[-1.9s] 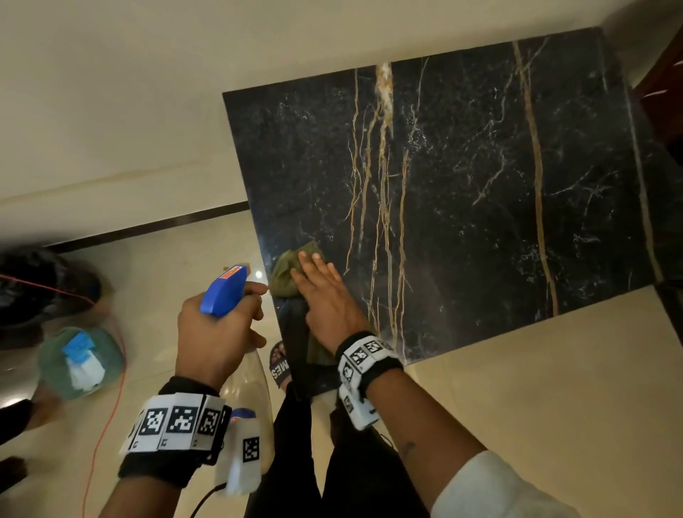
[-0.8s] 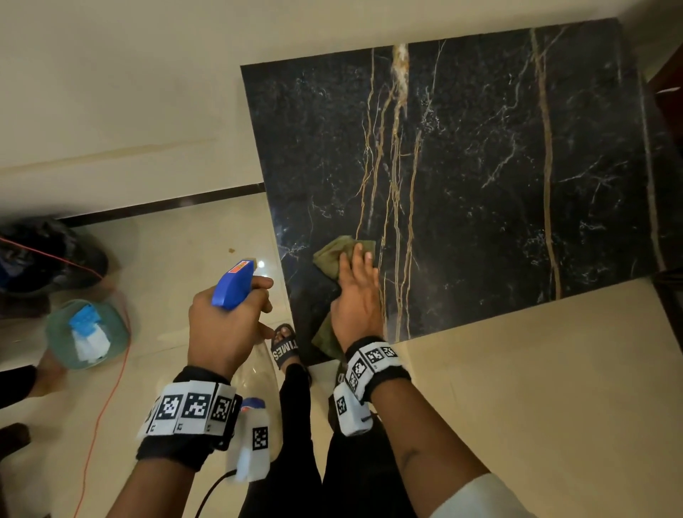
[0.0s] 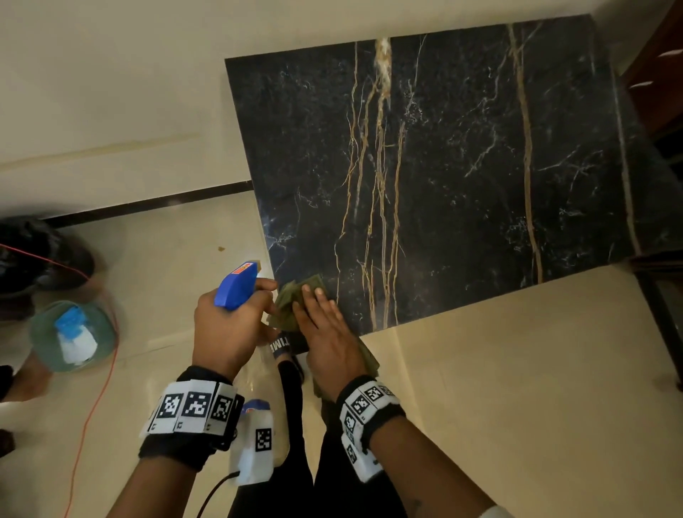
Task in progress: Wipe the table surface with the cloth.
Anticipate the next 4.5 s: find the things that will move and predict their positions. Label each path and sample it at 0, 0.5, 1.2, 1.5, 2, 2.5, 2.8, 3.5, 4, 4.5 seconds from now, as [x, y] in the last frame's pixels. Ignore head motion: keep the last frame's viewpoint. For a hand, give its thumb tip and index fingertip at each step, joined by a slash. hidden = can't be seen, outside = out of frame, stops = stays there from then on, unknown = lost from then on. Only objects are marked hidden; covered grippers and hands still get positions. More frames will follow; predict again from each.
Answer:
olive green cloth: [295, 303] [304, 318] [314, 326] [302, 331] [286, 299] [260, 253] [277, 247] [288, 258] [342, 314] [287, 253]
spray bottle with blue trigger head: [252, 361] [264, 380] [272, 386] [275, 378] [257, 362] [217, 334] [188, 317] [194, 325] [211, 317] [196, 316]
left hand: [264, 295]/[273, 284] [275, 310]/[285, 299] [278, 315]/[288, 305] [283, 309]/[295, 297] [265, 293]/[278, 288] [225, 273]/[229, 259] [191, 258]/[191, 240] [195, 267]/[192, 246] [210, 257]/[209, 241] [201, 258]/[197, 238]
right hand: [305, 340]/[297, 295] [323, 354]/[312, 307] [329, 358]/[321, 313] [316, 357]/[301, 322] [289, 341]/[276, 297] [265, 286]/[259, 256] [248, 224]/[258, 217] [240, 226]/[262, 226] [277, 355]/[282, 344] [240, 231]/[259, 225]

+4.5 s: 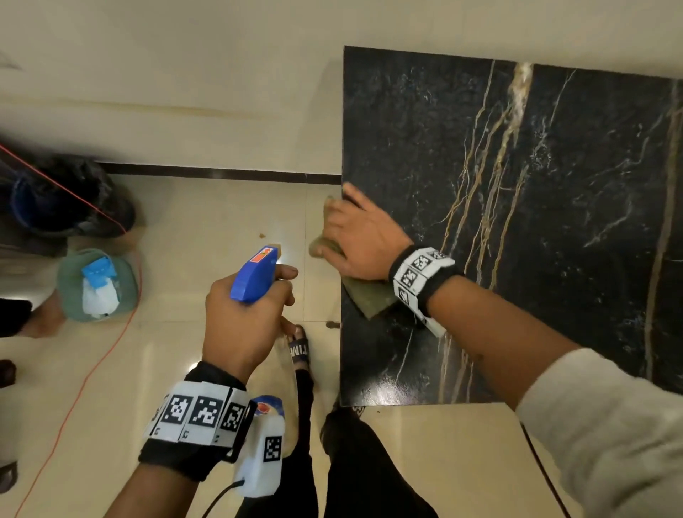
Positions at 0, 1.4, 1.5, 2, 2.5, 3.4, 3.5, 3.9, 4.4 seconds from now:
olive green cloth: [363, 286] [355, 151] [355, 167] [344, 89] [345, 80] [395, 173] [388, 140] [358, 100] [417, 90]
spray bottle with blue trigger head: [266, 358] [286, 213] [292, 196] [301, 130] [312, 136] [292, 166] [290, 168] [292, 174] [303, 154]
left hand: [282, 282]/[291, 264] [289, 160]/[298, 132] [294, 142]/[303, 121] [308, 73]/[317, 63] [317, 83]/[326, 71] [297, 108]/[306, 92] [295, 110]/[304, 92] [297, 117]/[303, 96] [312, 91]/[321, 87]
right hand: [320, 250]/[337, 244] [334, 153]/[333, 111] [331, 176]/[330, 134] [329, 76]/[333, 52] [335, 105]/[332, 79] [334, 154]/[344, 158] [329, 113]/[342, 124] [331, 69]/[328, 55] [419, 40]/[424, 51]

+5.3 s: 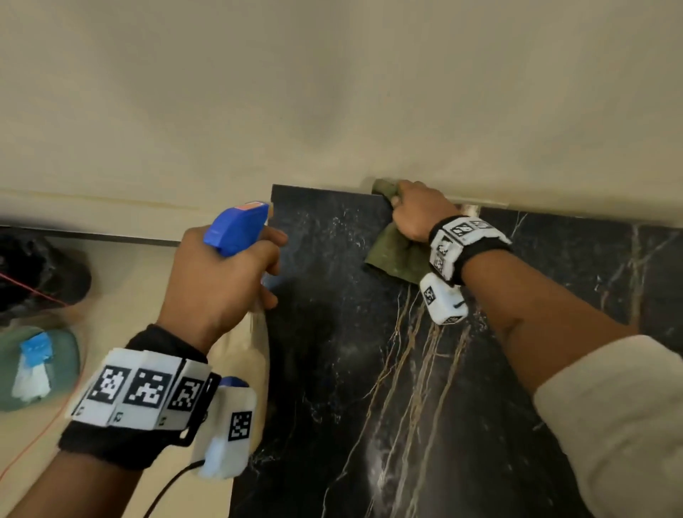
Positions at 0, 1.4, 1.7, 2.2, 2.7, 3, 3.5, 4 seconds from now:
olive green cloth: [395, 244] [348, 225] [369, 225] [340, 225] [439, 228] [396, 221] [499, 229] [518, 236]
spray bottle with blue trigger head: [239, 331] [266, 416] [316, 405] [334, 384] [404, 346] [453, 347] [483, 373] [478, 394]
left hand: [268, 247]/[278, 249] [287, 318]/[302, 323] [328, 307]/[354, 315] [346, 292]/[374, 288] [419, 264]/[447, 259] [455, 270]/[502, 270] [484, 290]/[525, 281] [488, 309]/[520, 309]
right hand: [396, 199]/[399, 194] [353, 217]/[339, 190] [376, 210]/[372, 191] [344, 207]/[336, 184] [446, 215]/[442, 190] [406, 215]/[402, 198] [515, 218]/[515, 202] [530, 231]/[531, 201]

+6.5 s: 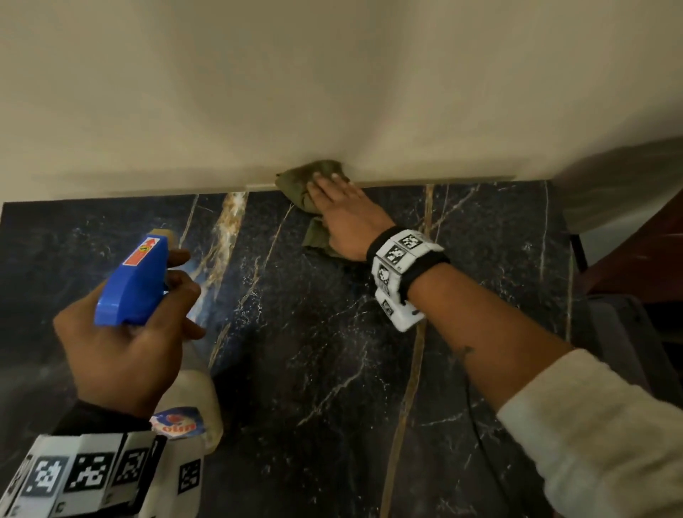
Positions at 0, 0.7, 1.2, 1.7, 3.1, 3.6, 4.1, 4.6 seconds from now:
olive green cloth: [309, 203] [342, 205] [426, 206] [435, 204] [498, 197] [477, 200] [525, 193] [537, 225]
spray bottle with blue trigger head: [171, 368] [277, 318] [269, 315] [268, 305] [435, 266] [455, 273] [489, 257] [498, 257]
left hand: [178, 277]/[178, 248] [295, 226]/[289, 225] [284, 221]/[283, 204] [283, 216]/[275, 188] [472, 189]/[493, 163] [507, 198]/[492, 195] [538, 188]/[562, 166] [543, 187]/[569, 155]
right hand: [330, 225]/[316, 179] [359, 224]/[347, 178] [426, 201]/[425, 178] [443, 197]/[435, 171] [504, 198]/[500, 176] [492, 205]/[485, 173] [549, 186]/[545, 178] [556, 208]/[564, 188]

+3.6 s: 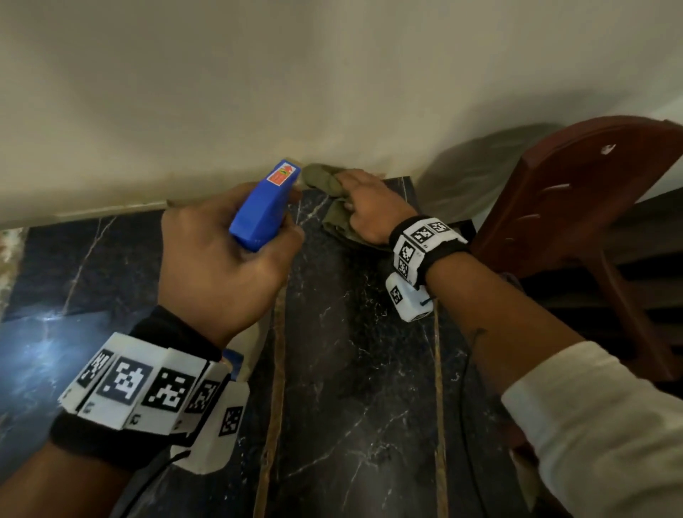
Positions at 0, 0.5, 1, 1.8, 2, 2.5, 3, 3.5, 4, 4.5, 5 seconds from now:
olive green cloth: [336, 205] [386, 192] [401, 224] [408, 263] [407, 248] [429, 299] [438, 344] [445, 362] [469, 442] [470, 444] [456, 391]
spray bottle with blue trigger head: [248, 315] [279, 292] [286, 292] [301, 317] [313, 332] [364, 365] [369, 431] outside outside outside outside
left hand: [293, 216]/[289, 211] [327, 201]/[342, 173] [331, 199]/[342, 161] [335, 221]/[346, 188] [349, 237]/[370, 206] [418, 291]/[431, 270] [441, 358]/[437, 345] [428, 480]/[430, 477] [420, 504]/[428, 478] [420, 486]/[414, 470] [438, 506]/[435, 491]
right hand: [349, 209]/[340, 175] [404, 184]/[403, 176] [412, 207]/[420, 184] [426, 245]/[426, 226] [423, 235]/[428, 208] [441, 283]/[431, 268] [452, 340]/[465, 302] [468, 354]/[475, 318] [491, 427]/[493, 387] [496, 435]/[503, 397] [479, 383]/[482, 344]

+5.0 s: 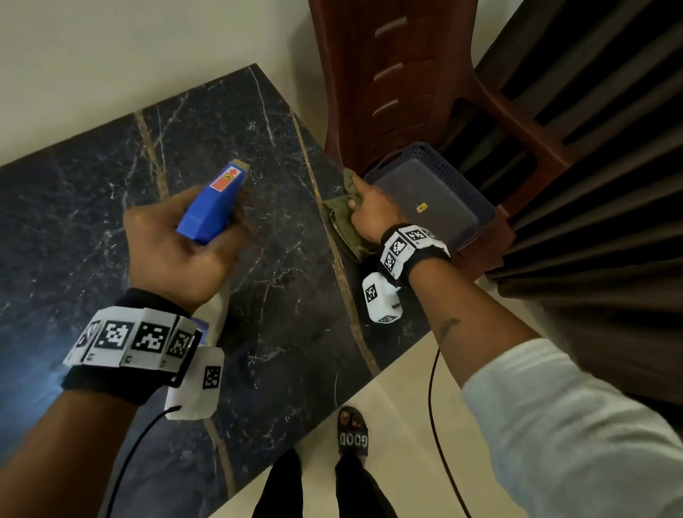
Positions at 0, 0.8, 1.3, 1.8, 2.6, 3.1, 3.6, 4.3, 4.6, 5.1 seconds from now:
olive green cloth: [345, 219] [379, 267] [380, 267] [387, 274] [417, 316] [405, 320] [366, 355] [367, 362] [397, 333] [382, 342]
spray bottle with blue trigger head: [209, 284] [180, 294] [194, 298] [226, 314] [263, 462] outside outside outside outside outside
left hand: [239, 219]/[238, 213] [206, 209]/[199, 188] [220, 222]/[220, 199] [256, 242]/[264, 231] [291, 364]/[293, 342] unknown
right hand: [355, 201]/[353, 173] [388, 246]/[388, 216] [390, 247]/[390, 221] [398, 257]/[396, 226] [431, 300]/[431, 269] [423, 314]/[433, 321] [387, 340]/[387, 355] [372, 345]/[376, 360] [410, 322]/[408, 338] [393, 333]/[394, 351]

